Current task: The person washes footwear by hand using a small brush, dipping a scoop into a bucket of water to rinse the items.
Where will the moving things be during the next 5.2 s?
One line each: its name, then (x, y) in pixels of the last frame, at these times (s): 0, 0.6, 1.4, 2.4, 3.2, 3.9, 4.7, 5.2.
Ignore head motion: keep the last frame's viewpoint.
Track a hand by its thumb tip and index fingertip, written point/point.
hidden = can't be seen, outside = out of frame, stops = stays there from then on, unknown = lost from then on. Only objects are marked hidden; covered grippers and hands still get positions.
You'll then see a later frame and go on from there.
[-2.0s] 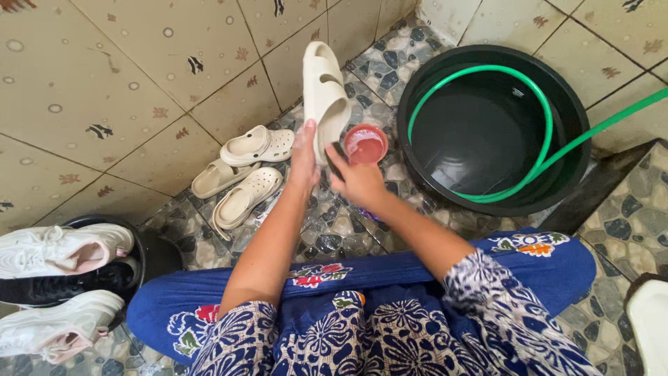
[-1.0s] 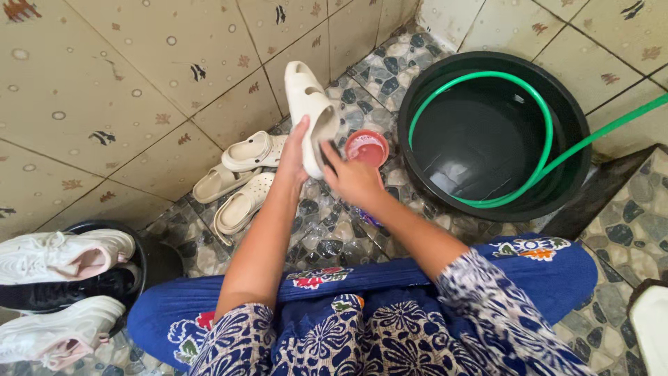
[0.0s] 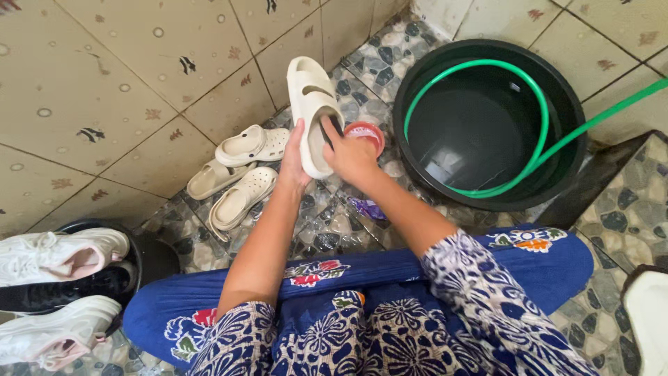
cream two-strap slide sandal: (314, 113) (307, 108) (306, 102) (322, 84) (323, 88) (315, 75) (321, 81) (322, 83)
small black scrub brush: (331, 129) (311, 143) (314, 133) (333, 114) (334, 116) (330, 137) (347, 122) (338, 117)
left hand: (299, 122)/(319, 117) (289, 122)/(315, 117) (291, 109)/(313, 106) (307, 97)/(325, 91) (307, 104)/(326, 97) (293, 93)/(322, 86) (305, 100)/(326, 95) (310, 101)/(324, 95)
right hand: (326, 148)/(325, 117) (304, 156)/(310, 125) (308, 144)/(313, 114) (326, 136)/(326, 104) (327, 137)/(329, 105) (326, 159)/(320, 124) (344, 149)/(335, 117) (334, 134)/(337, 100)

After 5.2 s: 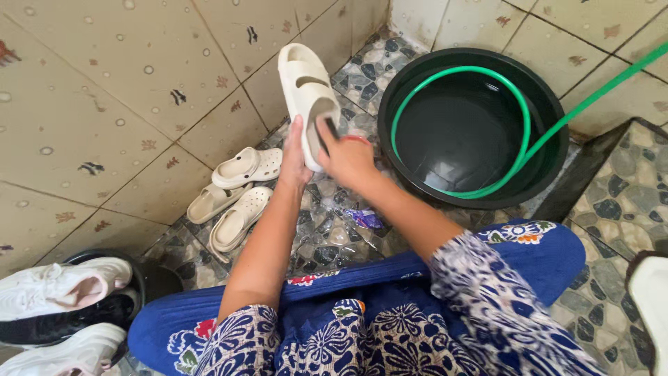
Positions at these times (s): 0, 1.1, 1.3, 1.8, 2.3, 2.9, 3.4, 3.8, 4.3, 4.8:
cream two-strap slide sandal: (309, 102) (322, 126) (318, 122) (305, 127) (317, 133) (309, 134) (312, 133) (319, 133) (313, 130) (309, 132)
small black scrub brush: (327, 134) (322, 125) (321, 123) (312, 138) (312, 140) (313, 141) (318, 139) (322, 138) (327, 135) (328, 154)
left hand: (299, 120)/(312, 114) (306, 126)/(325, 120) (300, 119)/(321, 114) (289, 123)/(310, 118) (299, 131)/(318, 127) (293, 124)/(315, 123) (296, 128)/(317, 126) (301, 125)/(321, 123) (299, 123)/(315, 121) (298, 120)/(311, 118)
right hand: (323, 150)/(325, 118) (322, 132)/(323, 126) (316, 128)/(320, 111) (310, 152)/(311, 130) (314, 145)/(317, 132) (312, 150)/(312, 133) (313, 146)/(314, 128) (317, 139)/(318, 126) (322, 147)/(325, 131) (327, 168)/(324, 143)

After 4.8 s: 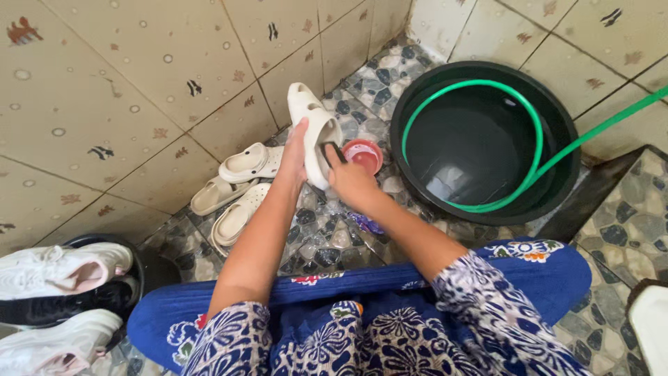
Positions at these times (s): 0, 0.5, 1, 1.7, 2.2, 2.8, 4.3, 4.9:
cream two-strap slide sandal: (315, 132) (321, 135) (324, 129) (309, 125) (315, 117) (306, 99) (320, 100) (320, 101)
small black scrub brush: (333, 155) (338, 152) (339, 135) (314, 160) (332, 125) (323, 141) (339, 119) (330, 149)
left hand: (305, 118)/(318, 117) (312, 123)/(322, 122) (311, 122)/(323, 121) (290, 121)/(314, 116) (299, 115)/(321, 111) (297, 125)/(314, 118) (308, 118)/(322, 113) (303, 116)/(321, 111)
right hand: (332, 168)/(330, 143) (333, 171)/(333, 146) (330, 150)/(332, 133) (316, 181)/(315, 152) (326, 144)/(325, 116) (327, 160)/(325, 137) (336, 139)/(335, 116) (328, 167)/(329, 141)

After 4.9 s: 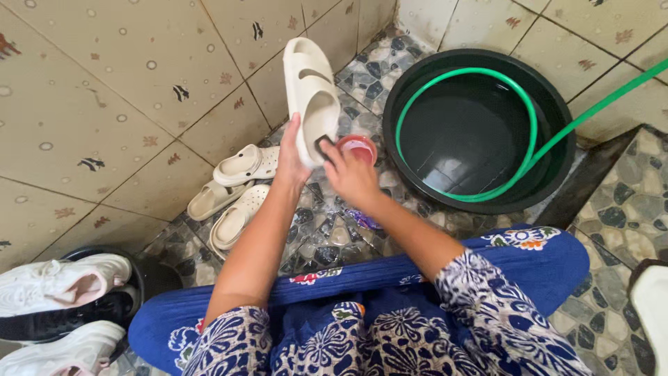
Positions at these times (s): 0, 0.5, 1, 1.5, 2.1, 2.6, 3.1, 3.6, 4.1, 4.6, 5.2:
cream two-strap slide sandal: (312, 99) (321, 98) (321, 97) (308, 97) (318, 115) (331, 107) (326, 121) (326, 132) (319, 124) (326, 97) (320, 106)
small black scrub brush: (325, 147) (323, 110) hidden hidden hidden hidden hidden (321, 153) (331, 137) (324, 120) (321, 133)
left hand: (295, 115)/(313, 109) (306, 122)/(322, 117) (293, 112)/(315, 109) (290, 103)/(311, 101) (298, 118)/(316, 115) (302, 111)/(328, 105) (300, 117)/(318, 109) (302, 132)/(316, 124) (297, 124)/(311, 116) (306, 117)/(316, 115) (297, 113)/(311, 103)
right hand: (323, 165)/(322, 139) (318, 121)/(324, 105) (334, 100)/(335, 103) (319, 149)/(324, 142) (330, 155)/(342, 147) (320, 129)/(326, 117) (313, 150)/(332, 151) (327, 163)/(331, 162) (323, 155)/(329, 156) (323, 106)/(325, 123) (315, 121)/(311, 132)

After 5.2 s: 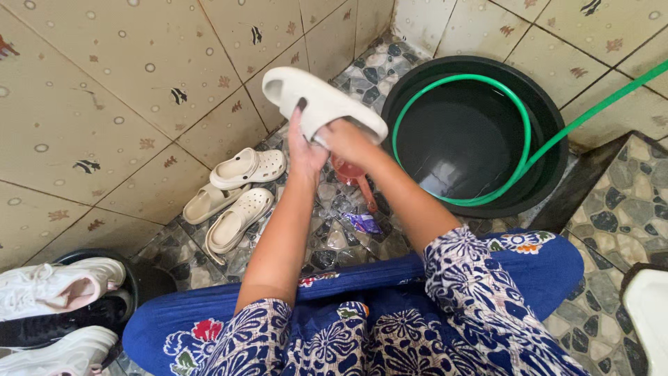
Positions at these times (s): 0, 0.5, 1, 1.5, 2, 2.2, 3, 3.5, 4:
cream two-strap slide sandal: (323, 104) (322, 112) (332, 120) (327, 113) (322, 113) (321, 116) (332, 128) (321, 134) (325, 126)
small black scrub brush: (323, 131) (320, 143) hidden hidden hidden (324, 142) (331, 141) (334, 141) (346, 126)
left hand: (299, 111)/(313, 101) (302, 120)/(311, 112) (309, 123)/(319, 115) (305, 118)/(317, 109) (301, 116)/(309, 107) (295, 114)/(308, 104) (306, 113)/(321, 110) (308, 115)/(307, 112) (314, 120)/(309, 115)
right hand: (318, 118)/(313, 130) (320, 155)/(319, 141) (322, 155)/(328, 158) (317, 150)/(316, 136) (316, 146)/(319, 149) (325, 151)/(318, 133) (324, 137)/(326, 130) (331, 156)/(332, 138) (338, 140)/(340, 140)

